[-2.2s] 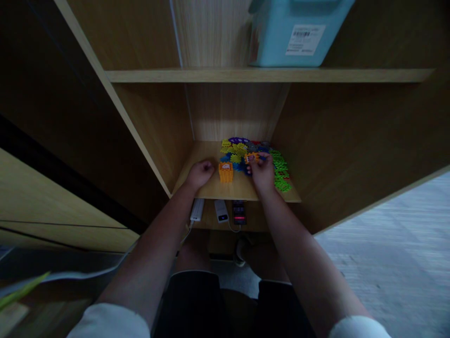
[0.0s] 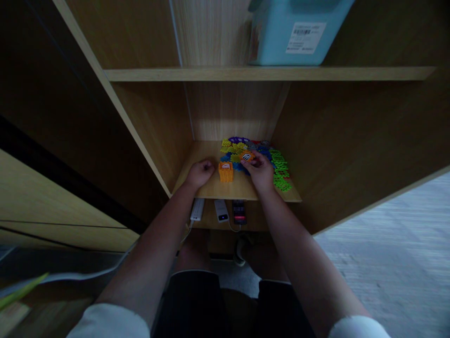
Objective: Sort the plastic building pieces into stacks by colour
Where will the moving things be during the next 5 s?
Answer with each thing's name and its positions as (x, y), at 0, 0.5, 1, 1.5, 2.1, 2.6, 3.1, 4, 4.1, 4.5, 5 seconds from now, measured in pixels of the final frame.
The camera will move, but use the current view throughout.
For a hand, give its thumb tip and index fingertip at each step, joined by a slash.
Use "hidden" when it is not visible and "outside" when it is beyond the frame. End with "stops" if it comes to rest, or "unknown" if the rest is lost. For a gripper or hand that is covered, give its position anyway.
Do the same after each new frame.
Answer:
orange square piece with white sticker: (247, 157) (247, 158) (246, 159) (246, 160) (244, 156) (225, 159) (225, 163) stops
right hand: (242, 161)/(249, 152) (243, 161)/(250, 152) (240, 161)/(249, 154) (239, 161)/(251, 157) (241, 161)/(249, 153) (224, 164)/(228, 154) (224, 168)/(226, 160) (225, 170)/(227, 161) (226, 170)/(227, 161) (230, 164)/(231, 158) (240, 167)/(236, 164)

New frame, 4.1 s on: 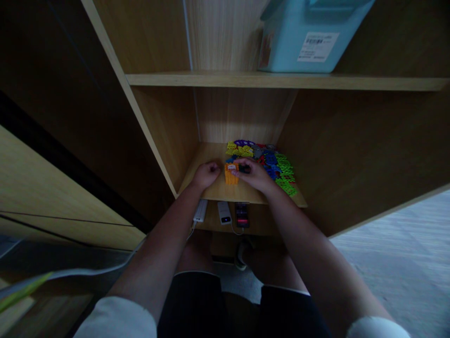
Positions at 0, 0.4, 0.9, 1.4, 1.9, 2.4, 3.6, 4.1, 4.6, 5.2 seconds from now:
yellow gear piece: hidden hidden hidden hidden (240, 149) (240, 149) hidden hidden (227, 143) (225, 143)
left hand: (218, 170)/(218, 174) (219, 170)/(217, 174) (218, 170)/(218, 173) (218, 156)/(223, 156) (232, 155)/(234, 152) (229, 152)/(231, 150) (239, 156)/(242, 154) unknown
right hand: (232, 172)/(233, 163) (236, 167)/(237, 161) (245, 170)/(241, 166) (246, 171)/(247, 167) stops

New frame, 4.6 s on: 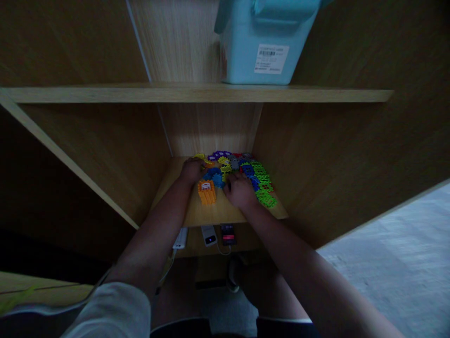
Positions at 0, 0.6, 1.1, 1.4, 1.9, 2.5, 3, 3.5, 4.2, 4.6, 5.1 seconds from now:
orange square piece: (209, 165) (212, 165) (210, 161) (207, 156) (199, 154) (198, 161) (207, 168) (211, 171) (215, 169) (218, 167) (223, 164)
left hand: (207, 170)/(206, 167) (208, 170)/(209, 168) (205, 164)/(207, 163) (202, 160)/(203, 159) (194, 160)/(195, 158) (196, 170)/(198, 169) (202, 174)/(204, 173) (205, 177)/(207, 175) (202, 172)/(205, 171) (195, 171)/(198, 168) (191, 171)/(194, 169)
right hand: (227, 185)/(228, 182) (228, 185)/(228, 182) (227, 185)/(228, 182) (228, 185)/(228, 182) (228, 185)/(228, 183) (226, 179)/(224, 174) (217, 174)/(216, 169) (215, 176)/(215, 173) (218, 174)/(219, 175) (221, 174)/(220, 176) (224, 171)/(228, 171)

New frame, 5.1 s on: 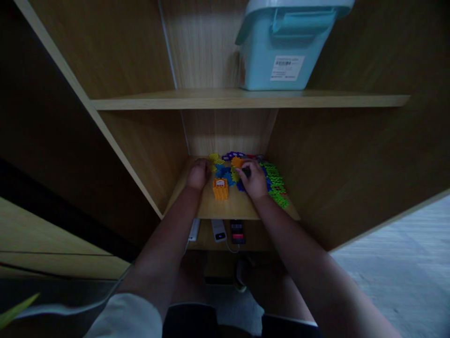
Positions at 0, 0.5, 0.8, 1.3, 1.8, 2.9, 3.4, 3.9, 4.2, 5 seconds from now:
right hand: (237, 169)/(241, 170) (238, 170)/(241, 171) (240, 170)/(239, 169) (242, 169)/(238, 169) (246, 167)/(245, 165) (243, 168)/(246, 163) (247, 165)/(248, 165) (244, 165)/(245, 170) (238, 171)/(245, 169) (240, 169)/(242, 169)

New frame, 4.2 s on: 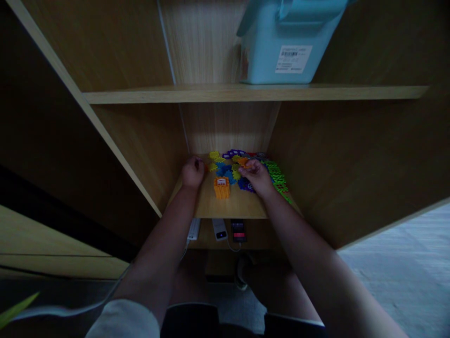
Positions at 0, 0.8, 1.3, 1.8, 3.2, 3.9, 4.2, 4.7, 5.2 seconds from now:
orange square piece: (243, 162) (239, 165) (239, 164) (238, 165) (231, 168) (222, 179) stops
right hand: (240, 169)/(247, 167) (242, 167)/(244, 167) (243, 167)/(245, 166) (242, 167)/(245, 166) (234, 176)/(237, 173) (227, 187)/(232, 176) stops

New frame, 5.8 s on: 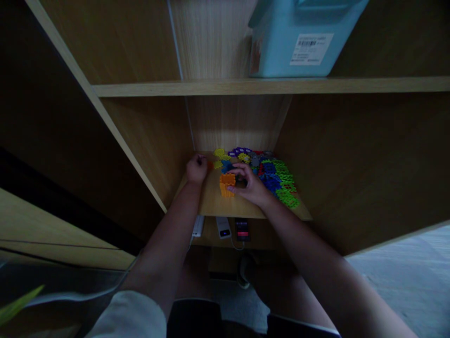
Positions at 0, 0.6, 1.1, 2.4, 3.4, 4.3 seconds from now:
left hand: (204, 159)/(206, 160) (201, 159)/(204, 158) (212, 166)/(205, 166) (209, 155)/(206, 157) stops
right hand: (227, 189)/(233, 168) (231, 185)/(235, 168) (247, 169)/(244, 165) (247, 167)/(242, 169) stops

